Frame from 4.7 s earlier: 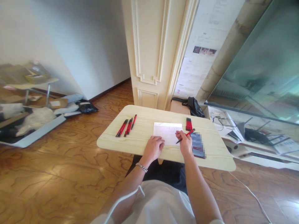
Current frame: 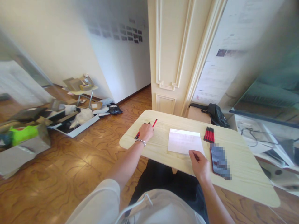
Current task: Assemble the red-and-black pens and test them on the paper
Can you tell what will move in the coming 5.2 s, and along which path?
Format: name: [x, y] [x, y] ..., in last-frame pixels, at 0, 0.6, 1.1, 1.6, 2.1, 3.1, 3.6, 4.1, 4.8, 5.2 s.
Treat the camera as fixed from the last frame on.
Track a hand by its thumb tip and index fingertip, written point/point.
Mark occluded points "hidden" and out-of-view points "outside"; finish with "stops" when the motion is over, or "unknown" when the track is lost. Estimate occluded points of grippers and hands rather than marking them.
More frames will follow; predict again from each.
red-and-black pen: [154, 124] [180, 148] [188, 147] [186, 146] [186, 147] [182, 150] [186, 151] [188, 159] [186, 164] [184, 168]
black pen grip tip: hidden hidden hidden hidden [185, 139] [185, 140] hidden hidden hidden [188, 153]
left hand: [153, 128]/[151, 129] [176, 149]/[175, 151] [174, 143]/[174, 141] [174, 149]/[175, 150] [173, 146]/[174, 147] [184, 148]/[184, 149] [188, 155]/[187, 158] [188, 157]/[188, 163] [188, 157]/[188, 165] [188, 158]/[191, 163]
right hand: [191, 152]/[190, 152] [187, 152]/[182, 149] [188, 148]/[188, 144] [185, 147]/[186, 149] [198, 150]/[196, 157] [186, 145]/[182, 147] [190, 145]/[186, 148] [191, 149]/[187, 153] [192, 148]/[187, 149] [192, 149]/[188, 148]

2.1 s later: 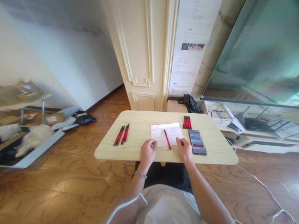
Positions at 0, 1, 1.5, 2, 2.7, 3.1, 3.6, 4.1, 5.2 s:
red-and-black pen: [168, 139] [164, 144] [167, 143] [170, 150] [169, 156] [168, 160] stops
black pen grip tip: [165, 133] [165, 133] hidden hidden hidden [170, 145] [170, 143] stops
left hand: [156, 143]/[156, 143] [165, 141]/[166, 142] [170, 146]/[170, 150] [169, 149]/[170, 154] [169, 148]/[171, 156] [170, 149]/[173, 153] [170, 149]/[172, 151] stops
right hand: [178, 139]/[178, 146] [166, 138]/[163, 141] [170, 137]/[167, 141] [171, 140]/[168, 145] [172, 139]/[168, 141] [172, 140]/[169, 141] [171, 141]/[169, 141] stops

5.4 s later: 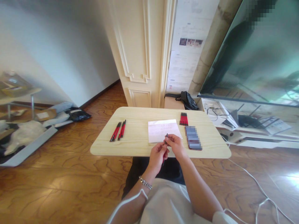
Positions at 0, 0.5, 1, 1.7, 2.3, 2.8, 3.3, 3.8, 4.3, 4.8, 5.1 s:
red-and-black pen: [164, 154] [161, 155] [157, 154] [160, 154] [159, 155] [159, 154] [162, 156] [160, 155] [162, 155] stops
black pen grip tip: [166, 138] [168, 124] [160, 131] stops
thin pen ink refill: hidden [164, 140] [158, 138] [161, 139] [160, 139] [161, 140] [169, 128] [166, 130] stops
left hand: [167, 145]/[168, 146] [164, 146]/[165, 146] [159, 144]/[159, 145] [163, 145]/[163, 146] [161, 144]/[162, 145] [162, 144]/[162, 145] [165, 146]/[165, 146] [162, 145]/[163, 144] [165, 144]/[163, 141] [166, 146]/[165, 142] [166, 145]/[166, 144]
right hand: [167, 138]/[166, 137] [169, 124]/[167, 123] [159, 132]/[161, 133] [166, 129]/[165, 132] [164, 133]/[166, 134] [164, 137]/[163, 140] [168, 127]/[168, 130] [166, 130]/[167, 132] [167, 141]/[162, 143] [168, 142]/[165, 141] [171, 129]/[171, 131]

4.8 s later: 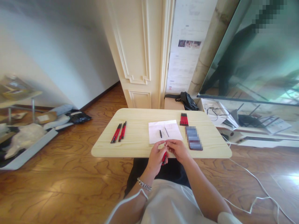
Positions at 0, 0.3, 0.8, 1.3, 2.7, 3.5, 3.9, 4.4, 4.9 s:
red-and-black pen: [164, 156] [165, 157] [165, 155] [166, 147] [174, 133] [174, 133] [175, 133] [164, 135] [160, 139]
left hand: [167, 146]/[166, 142] [166, 146]/[167, 144] [165, 144]/[164, 143] [166, 142]/[165, 139] [149, 137]/[149, 135] [148, 137]/[148, 136] [148, 137]/[148, 136] [165, 139]/[165, 135] [163, 140]/[163, 139]
right hand: [168, 143]/[166, 142] [171, 129]/[171, 131] [172, 128]/[171, 129] [167, 149]/[166, 149] [177, 135]/[174, 134] [175, 128]/[176, 129] [173, 129]/[175, 131] [166, 133]/[164, 133] [171, 131]/[171, 132]

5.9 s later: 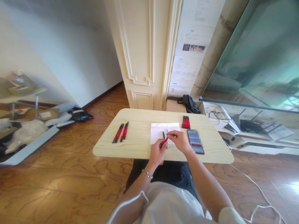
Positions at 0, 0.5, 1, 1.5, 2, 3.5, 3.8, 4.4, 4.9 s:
right hand: [169, 136]/[167, 135] [171, 135]/[169, 132] [168, 134]/[170, 134] [169, 132]/[168, 131] [173, 128]/[172, 128] [166, 134]/[166, 133] [165, 135]/[165, 135] [172, 123]/[171, 122] [170, 125]/[170, 125]

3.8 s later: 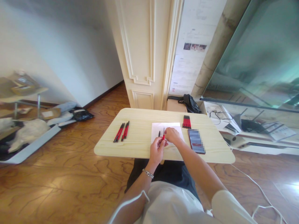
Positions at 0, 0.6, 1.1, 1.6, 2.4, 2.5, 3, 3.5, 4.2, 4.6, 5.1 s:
red-and-black pen: [162, 140] [164, 142] [164, 142] [165, 141] [162, 141] [162, 140] [164, 141] [164, 141] [170, 145] stops
black pen grip tip: [159, 134] [159, 134] [159, 134] [159, 134] [158, 136] [158, 135] [173, 123] [173, 123] [175, 135] [177, 137] [177, 137]
left hand: [165, 141]/[165, 139] [167, 142]/[167, 140] [167, 142]/[167, 140] [167, 142]/[167, 140] [165, 142]/[165, 140] [165, 142]/[165, 140] [167, 142]/[167, 140] [167, 142]/[167, 141] [171, 145]/[173, 146] [172, 147]/[174, 149] [174, 148]/[173, 147]
right hand: [166, 135]/[166, 135] [173, 123]/[172, 122] [171, 125]/[170, 124] [171, 125]/[171, 124] [158, 134]/[162, 133] [159, 133]/[162, 134] [176, 121]/[175, 120] [173, 121]/[172, 122] [176, 133]/[174, 133] [178, 135]/[175, 136] [175, 138]/[175, 138]

